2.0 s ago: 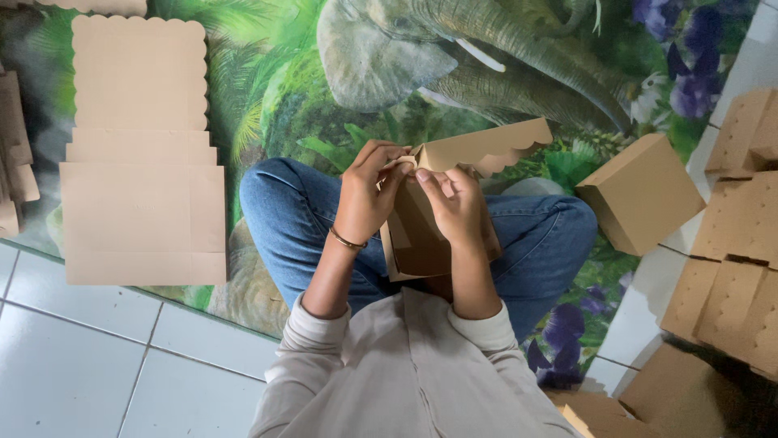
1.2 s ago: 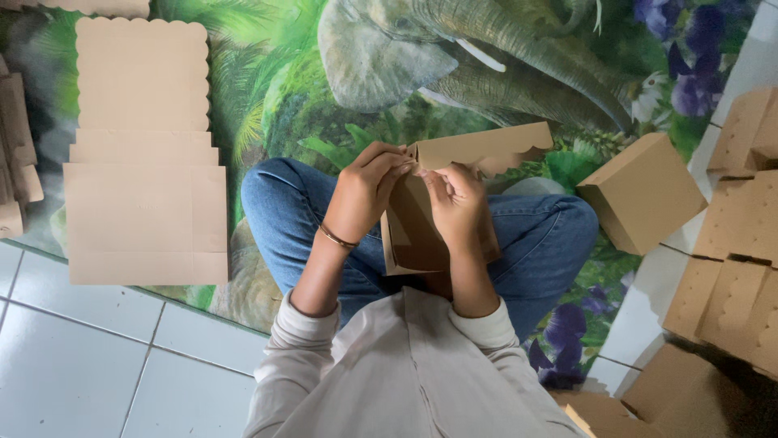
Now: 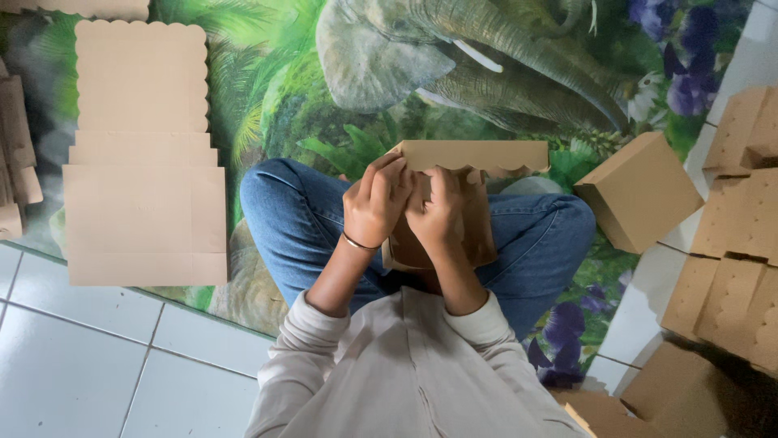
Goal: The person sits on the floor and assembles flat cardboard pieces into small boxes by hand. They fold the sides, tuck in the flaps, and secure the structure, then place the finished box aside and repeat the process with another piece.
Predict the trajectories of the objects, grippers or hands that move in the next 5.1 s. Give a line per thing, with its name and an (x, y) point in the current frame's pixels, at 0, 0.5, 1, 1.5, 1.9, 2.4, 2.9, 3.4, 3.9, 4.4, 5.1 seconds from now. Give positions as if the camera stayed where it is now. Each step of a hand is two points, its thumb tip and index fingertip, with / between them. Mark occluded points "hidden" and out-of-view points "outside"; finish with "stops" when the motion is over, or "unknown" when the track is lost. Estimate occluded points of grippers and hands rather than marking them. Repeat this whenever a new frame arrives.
brown cardboard box with scalloped lid: (455, 198) (454, 198) (463, 195) (471, 167) (495, 159) (498, 95) (469, 113) (458, 117) (459, 109) (456, 105) (605, 101)
left hand: (405, 168)/(404, 162) (394, 167)/(394, 138) (392, 162)/(391, 129) (407, 158)/(415, 135) (397, 130)/(400, 95) (407, 70)/(416, 41) (405, 142)/(394, 122) (406, 138)/(388, 142) (409, 133)/(393, 142) (400, 131)/(378, 143) (469, 116)/(462, 120)
right hand: (419, 172)/(421, 176) (418, 170)/(403, 154) (407, 157)/(403, 168) (419, 135)/(422, 118) (414, 138)/(420, 128) (530, 107)/(528, 75) (474, 171)/(493, 137) (468, 160)/(500, 145) (469, 157)/(490, 145) (465, 157)/(492, 141) (563, 165)/(547, 169)

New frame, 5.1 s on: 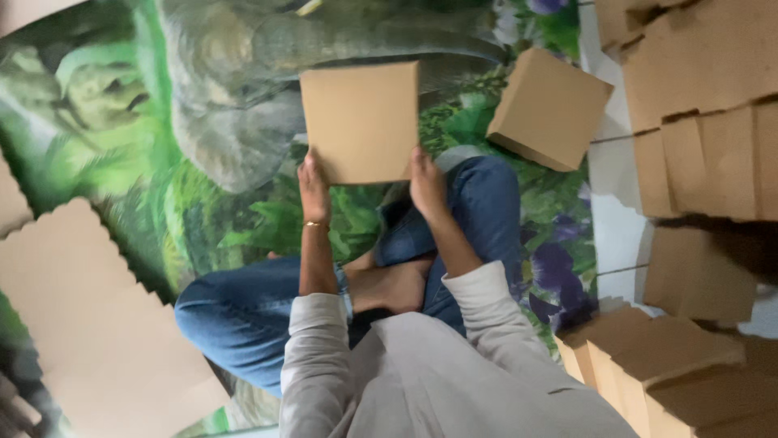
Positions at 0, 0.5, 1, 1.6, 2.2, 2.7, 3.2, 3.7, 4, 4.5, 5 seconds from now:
brown cardboard box with scalloped lid: (361, 123) (597, 82) (614, 102) (353, 189) stops
flat scalloped cardboard box blank: (91, 328) (91, 328) (91, 328) (306, 77) (302, 85) (242, 119) (282, 127) (266, 116) (251, 121) (242, 123) (252, 181)
left hand: (308, 158)/(314, 157) (520, 102)/(517, 90) (468, 165)/(470, 155) (283, 193)/(264, 196) (271, 203)/(253, 173) (241, 210)/(250, 196) (322, 206)/(322, 204) (300, 192)/(303, 201) (271, 187)/(273, 179) (251, 235)/(249, 220) (255, 191)/(269, 202)
right hand: (417, 150)/(413, 155) (606, 140)/(593, 142) (543, 159)/(552, 150) (311, 209)/(301, 191) (305, 197)/(304, 189) (326, 182)/(311, 182) (340, 209)/(331, 199) (336, 199)/(334, 194) (318, 190)/(314, 170) (341, 199)/(317, 171) (339, 221)/(336, 215)

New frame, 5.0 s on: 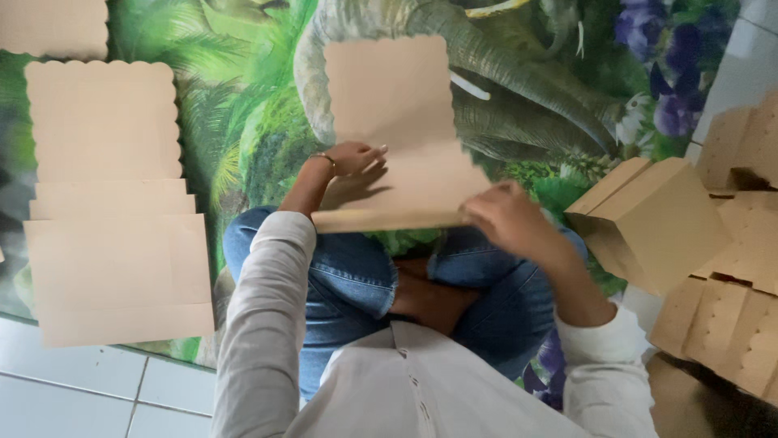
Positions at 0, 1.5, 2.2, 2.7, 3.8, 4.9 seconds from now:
flat scalloped cardboard box blank: (395, 140) (397, 108) (417, 117) (503, 129) (453, 136) (453, 126)
left hand: (387, 149)/(382, 163) (396, 147)/(379, 126) (356, 132)/(330, 128) (404, 199)/(391, 198) (375, 183)/(373, 182) (385, 176)/(367, 172)
right hand: (463, 221)/(459, 213) (410, 139)/(429, 115) (479, 144)/(493, 138) (456, 184)/(451, 178) (445, 186)/(444, 175) (416, 175)/(442, 171)

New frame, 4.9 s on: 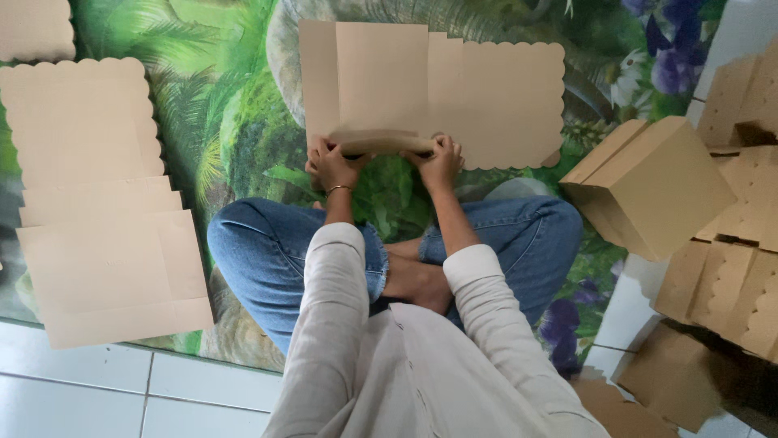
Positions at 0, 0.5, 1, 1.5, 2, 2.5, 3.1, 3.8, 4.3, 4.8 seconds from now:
flat scalloped cardboard box blank: (432, 97) (431, 99) (429, 100) (432, 100) (430, 95) (429, 96) (428, 100) (407, 101) (407, 92) (410, 99)
left hand: (370, 156)/(351, 153) (378, 152)/(332, 137) (331, 154)/(306, 147) (318, 152)/(317, 148) (309, 154)/(316, 150) (301, 147)/(294, 147) (321, 137)/(308, 139) (402, 166)/(403, 154) (411, 153)/(389, 141) (422, 157)/(439, 134)
right hand: (401, 153)/(427, 147) (397, 148)/(437, 128) (421, 149)/(434, 135) (353, 175)/(340, 152) (334, 153)/(345, 150) (325, 151)/(349, 132) (401, 179)/(407, 150) (424, 166)/(422, 158) (427, 147)/(452, 133) (452, 175)/(451, 144)

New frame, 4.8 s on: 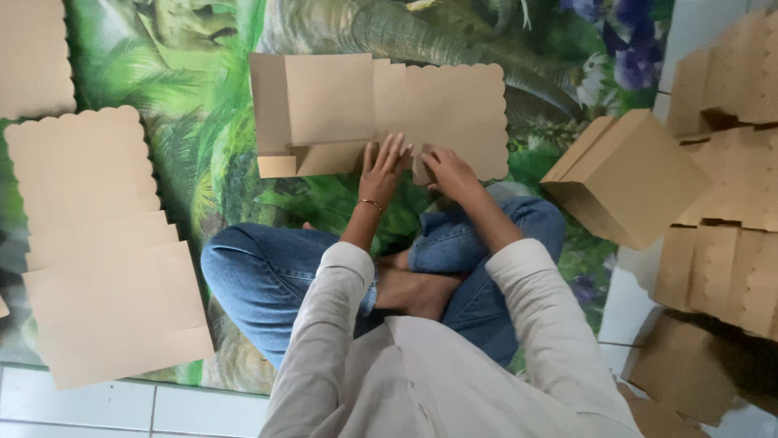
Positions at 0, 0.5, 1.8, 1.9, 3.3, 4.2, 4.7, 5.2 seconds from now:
flat scalloped cardboard box blank: (379, 117) (378, 118) (324, 117) (325, 118) (323, 116) (346, 95) (369, 87) (366, 89)
left hand: (398, 170)/(411, 147) (412, 183)/(410, 151) (375, 179)/(372, 178) (372, 175)/(372, 176) (399, 178)/(362, 153) (358, 180)/(345, 164) (362, 191)/(363, 173) (360, 214)/(353, 189)
right hand: (428, 184)/(423, 155) (431, 181)/(423, 163) (400, 186)/(397, 178) (394, 179)/(399, 175) (420, 177)/(446, 154) (391, 203)/(384, 193) (371, 203)/(373, 197) (377, 203)/(371, 192)

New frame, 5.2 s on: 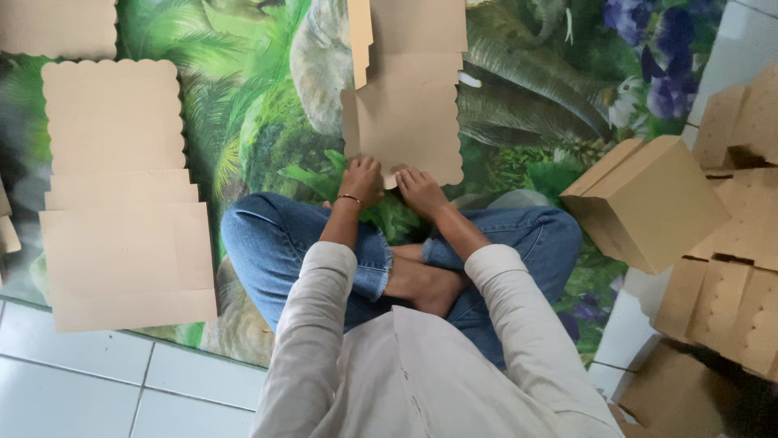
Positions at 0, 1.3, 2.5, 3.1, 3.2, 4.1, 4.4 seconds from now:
flat scalloped cardboard box blank: (407, 71) (406, 63) (400, 63) (448, 113) stops
left hand: (381, 196)/(377, 170) (383, 173)/(369, 162) (406, 165)/(360, 177) (348, 155)/(340, 148) (341, 149)/(332, 148) (374, 160)/(371, 158) (365, 152)/(367, 153)
right hand: (400, 186)/(397, 175) (414, 166)/(437, 155) (447, 169)/(446, 165) (424, 165)/(415, 148) (419, 166)/(409, 150) (394, 159)/(392, 154) (390, 153)/(391, 149)

